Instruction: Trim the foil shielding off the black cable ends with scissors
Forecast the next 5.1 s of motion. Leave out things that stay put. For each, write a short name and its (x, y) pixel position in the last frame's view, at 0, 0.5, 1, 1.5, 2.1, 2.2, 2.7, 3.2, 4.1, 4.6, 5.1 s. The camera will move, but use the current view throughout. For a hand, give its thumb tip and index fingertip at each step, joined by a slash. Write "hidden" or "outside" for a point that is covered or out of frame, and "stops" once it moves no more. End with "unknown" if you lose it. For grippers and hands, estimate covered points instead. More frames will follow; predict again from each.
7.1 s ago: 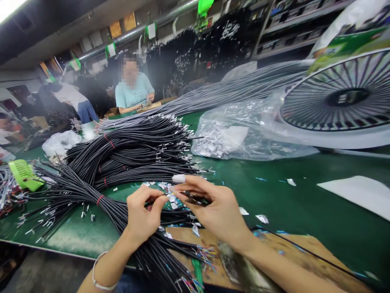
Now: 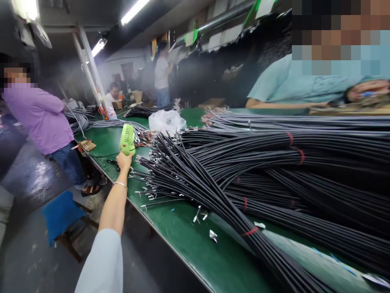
left hand: (129, 153)/(125, 151) (121, 147)/(116, 146) (129, 174)/(124, 166) unknown

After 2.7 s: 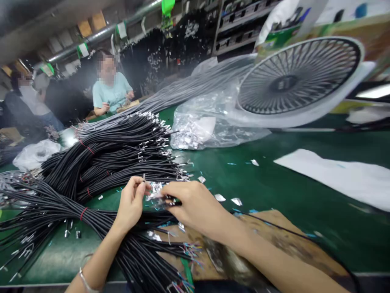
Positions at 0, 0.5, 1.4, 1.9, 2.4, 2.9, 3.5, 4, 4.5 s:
small dark scissors: (171, 200) (176, 190) (173, 188) (171, 188) (167, 192) (174, 196) (173, 198) (177, 204) (175, 202)
black cable with foil-wrapped end: (141, 190) (141, 193) (139, 200) (136, 198) (138, 201) (136, 202) (139, 201) (137, 205) (135, 208)
left hand: (147, 182)/(149, 187) (153, 191)/(155, 185) (143, 191)/(151, 199) (143, 192)/(144, 190) (145, 194)/(150, 197) (146, 196)/(152, 203) (146, 195)/(144, 214) (154, 204)/(153, 209) (154, 206)/(156, 214)
right hand: (173, 199)/(164, 203) (163, 186)/(157, 186) (158, 189)/(152, 177) (157, 185)/(155, 178) (161, 189)/(156, 189) (157, 188)/(155, 199) (155, 193)/(155, 205) (161, 200)/(153, 205) (164, 195)/(156, 204)

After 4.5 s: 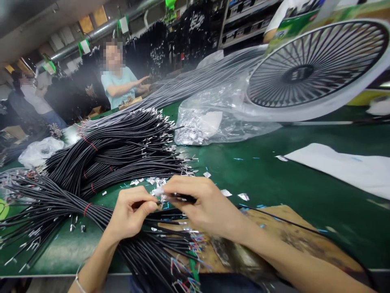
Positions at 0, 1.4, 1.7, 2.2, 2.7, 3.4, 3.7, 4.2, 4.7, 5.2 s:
small dark scissors: (182, 198) (179, 187) (179, 189) (178, 178) (189, 190) (189, 187) (184, 187) (186, 196) stops
black cable with foil-wrapped end: (140, 204) (160, 197) (149, 197) (147, 202) (148, 196) (149, 205) (147, 203) stops
left hand: (159, 202)/(161, 210) (163, 195)/(167, 205) (154, 187)/(159, 203) (166, 201)/(169, 209) (162, 191)/(162, 199) (153, 198)/(157, 204) (150, 198)/(153, 204) (148, 197)/(151, 206) (150, 198)/(153, 209) (151, 198)/(155, 201)
right hand: (169, 192)/(161, 200) (169, 186)/(173, 195) (154, 193)/(163, 198) (159, 185)/(170, 190) (170, 185)/(168, 193) (168, 186)/(179, 203) (170, 187)/(162, 182) (169, 189)/(160, 197) (169, 190)/(160, 195) (169, 188)/(161, 193)

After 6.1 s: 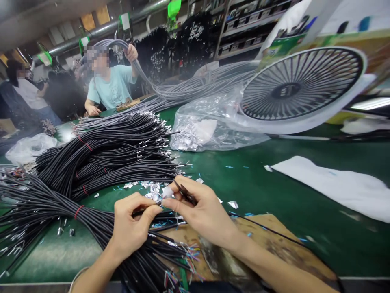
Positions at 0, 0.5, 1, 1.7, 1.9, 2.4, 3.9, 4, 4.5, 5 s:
small dark scissors: (185, 193) (175, 188) (212, 173) (180, 191) (189, 186) (186, 195) (181, 204) (179, 204) (181, 202) (185, 202)
left hand: (157, 205)/(159, 212) (155, 202)/(156, 206) (151, 199)/(152, 221) (155, 200)/(161, 216) (149, 199)/(155, 214) (153, 203)/(156, 212) (144, 206)/(149, 205) (144, 206)/(150, 206) (145, 203)/(151, 206) (147, 206)/(157, 197)
right hand: (162, 193)/(169, 204) (158, 198)/(172, 201) (187, 171)/(187, 181) (175, 179)/(178, 190) (178, 172)/(180, 188) (166, 188)/(175, 205) (160, 196)/(155, 209) (160, 196)/(153, 207) (162, 194)/(159, 210) (162, 192)/(161, 210)

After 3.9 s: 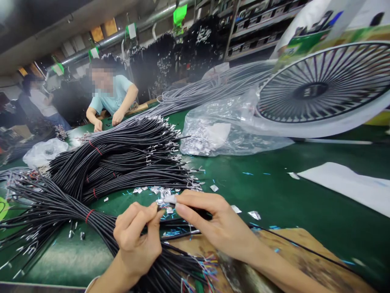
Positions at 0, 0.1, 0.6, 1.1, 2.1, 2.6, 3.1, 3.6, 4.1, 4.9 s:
small dark scissors: (196, 212) (195, 212) (197, 210) (200, 210) (199, 211) (198, 213) (205, 201) (196, 196) (194, 195) (206, 206)
left hand: (156, 212)/(161, 211) (156, 213)/(162, 213) (157, 210)/(163, 213) (159, 213)/(169, 203) (158, 210)/(160, 212) (159, 206)/(166, 226) (160, 208)/(164, 219) (167, 214)/(171, 217) (167, 211)/(169, 218) (162, 211)/(163, 217)
right hand: (174, 202)/(168, 216) (173, 203)/(165, 214) (175, 201)/(172, 217) (176, 198)/(173, 217) (178, 201)/(174, 216) (175, 202)/(170, 218) (181, 193)/(176, 198) (172, 201)/(185, 207) (173, 206)/(185, 207) (188, 197)/(183, 204)

